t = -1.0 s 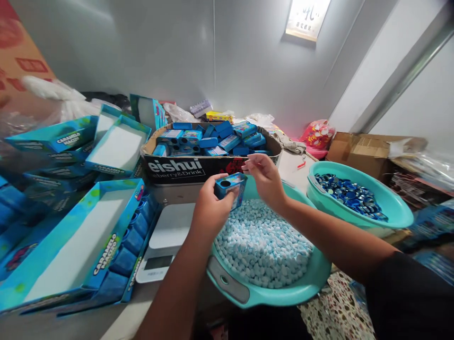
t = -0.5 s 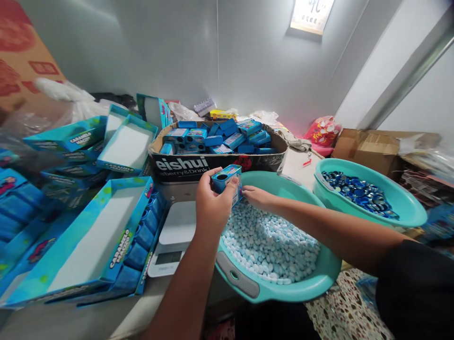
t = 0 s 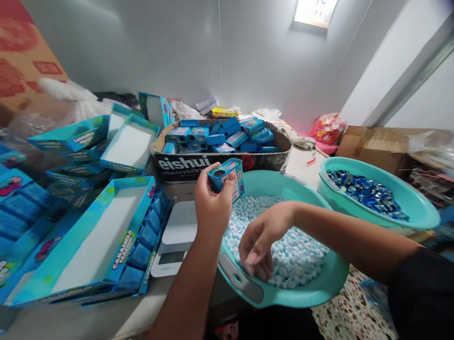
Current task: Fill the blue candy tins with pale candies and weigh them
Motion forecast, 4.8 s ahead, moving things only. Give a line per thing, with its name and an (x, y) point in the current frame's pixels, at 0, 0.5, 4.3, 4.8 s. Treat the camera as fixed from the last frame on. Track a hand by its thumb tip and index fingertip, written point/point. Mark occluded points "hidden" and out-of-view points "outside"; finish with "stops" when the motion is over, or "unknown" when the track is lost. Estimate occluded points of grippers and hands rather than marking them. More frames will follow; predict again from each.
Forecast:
blue candy tin: (228, 178) (230, 183) (246, 178) (246, 186)
handful of pale candies: hidden hidden (245, 209) (271, 185)
left hand: (234, 174)/(220, 164) (236, 174)/(222, 166) (250, 177)/(242, 168) (250, 186)/(245, 176)
right hand: (249, 261)/(255, 268) (244, 210)/(251, 212) (237, 201)/(229, 203) (267, 175)/(262, 173)

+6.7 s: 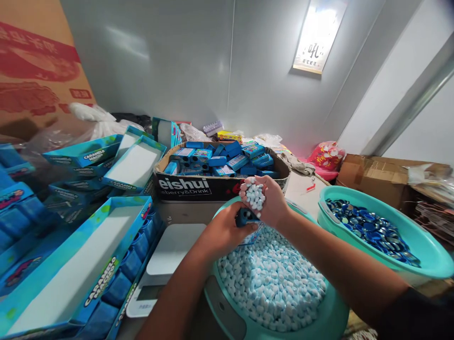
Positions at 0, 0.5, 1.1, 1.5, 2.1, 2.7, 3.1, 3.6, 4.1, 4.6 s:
blue candy tin: (248, 223) (247, 224) (246, 224) (247, 224) (246, 223) (233, 207) stops
handful of pale candies: (255, 195) (253, 193) (251, 196) (248, 195) (247, 186) hidden hidden hidden hidden hidden
left hand: (255, 225)/(252, 210) (256, 225)/(252, 210) (257, 224)/(253, 211) (257, 223)/(252, 208) (256, 223)/(251, 207) (246, 206)/(236, 195) (244, 204)/(234, 194) (244, 205)/(235, 194) (244, 204)/(235, 194) (242, 206)/(237, 191)
right hand: (254, 178)/(249, 181) (254, 179)/(247, 181) (253, 178)/(249, 183) (255, 176)/(253, 187) (256, 173)/(250, 190) (238, 196)/(238, 204) (246, 188)/(243, 199) (244, 188)/(241, 196) (240, 187)/(235, 191) (235, 197)/(232, 194)

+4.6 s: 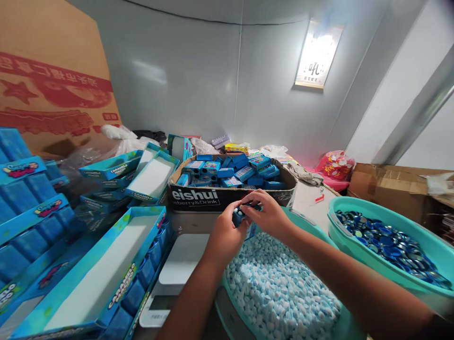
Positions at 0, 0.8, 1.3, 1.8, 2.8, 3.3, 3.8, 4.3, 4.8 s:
right hand: (244, 207)/(240, 204) (233, 228)/(217, 233) unknown

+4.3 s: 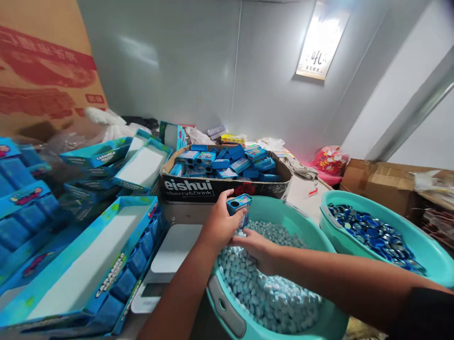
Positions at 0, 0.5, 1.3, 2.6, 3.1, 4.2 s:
blue candy tin: (240, 208) (239, 210) (246, 214) (248, 224) stops
small handful of pale candies: hidden (242, 240) (256, 197) (252, 197) (245, 198) (245, 201)
left hand: (244, 209)/(234, 191) (244, 210)/(234, 191) (249, 222)/(246, 199) (251, 225)/(253, 209) (253, 226)/(250, 208) (252, 226)/(250, 211)

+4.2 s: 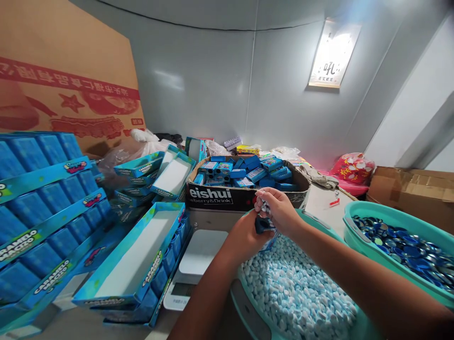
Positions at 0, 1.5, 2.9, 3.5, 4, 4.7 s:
blue candy tin: (265, 230) (266, 225) (256, 221) (256, 221) (256, 218) (212, 228)
left hand: (272, 233)/(269, 218) (271, 227)/(267, 211) (264, 217)/(257, 203) (264, 217)/(259, 204) (260, 213)/(253, 200) (214, 224)/(210, 205)
right hand: (257, 191)/(259, 199) (264, 186)/(260, 199) (262, 205)/(260, 213) (253, 207)/(251, 212) (259, 191)/(255, 199) (250, 250)/(248, 231)

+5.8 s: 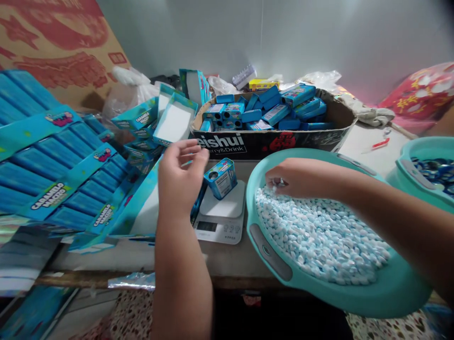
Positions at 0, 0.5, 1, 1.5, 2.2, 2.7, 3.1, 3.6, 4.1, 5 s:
blue candy tin: (221, 178) (227, 184) (225, 187) (225, 187) (225, 187) (225, 187) (225, 187) hidden hidden hidden
left hand: (208, 155)/(198, 144) (223, 188)/(225, 165) (199, 143)/(205, 142) unknown
right hand: (279, 190)/(275, 191) (270, 172)/(268, 171) (233, 167)/(230, 166) (219, 178)/(214, 181) (270, 201)/(263, 199) (273, 208)/(271, 206) (279, 206)/(281, 208) (279, 183)/(283, 187) (271, 181)/(268, 182) (256, 169)/(256, 167)

